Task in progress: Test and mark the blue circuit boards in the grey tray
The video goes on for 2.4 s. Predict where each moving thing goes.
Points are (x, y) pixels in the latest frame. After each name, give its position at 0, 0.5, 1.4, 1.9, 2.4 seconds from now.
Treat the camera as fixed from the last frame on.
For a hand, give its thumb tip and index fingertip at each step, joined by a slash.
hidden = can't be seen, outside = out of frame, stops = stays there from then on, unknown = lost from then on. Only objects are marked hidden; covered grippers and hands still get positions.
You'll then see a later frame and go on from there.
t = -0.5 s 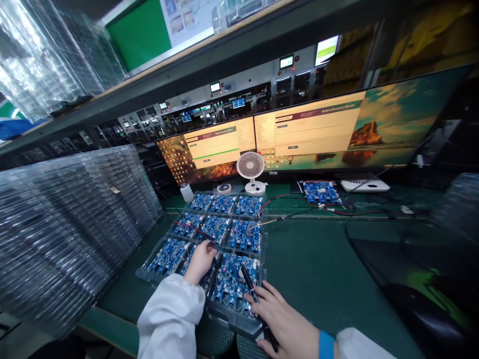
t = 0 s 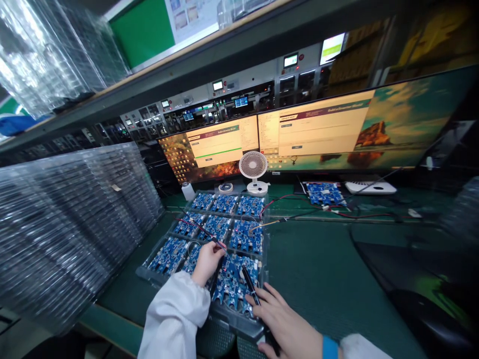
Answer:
left hand: (226, 249)/(226, 247) (226, 251)/(223, 245) (225, 251)/(220, 244) (225, 253)/(220, 245) (218, 248)/(213, 238)

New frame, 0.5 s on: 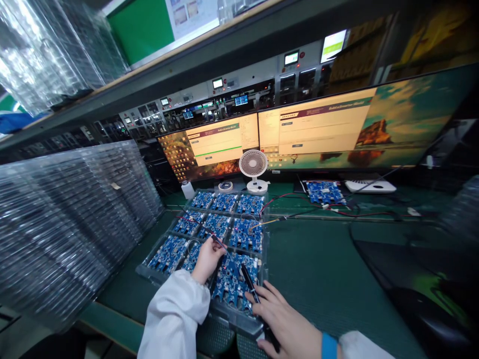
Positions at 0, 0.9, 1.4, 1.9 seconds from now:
left hand: (226, 249)/(223, 243) (225, 250)/(219, 243) (225, 251)/(220, 244) (218, 246)/(213, 236)

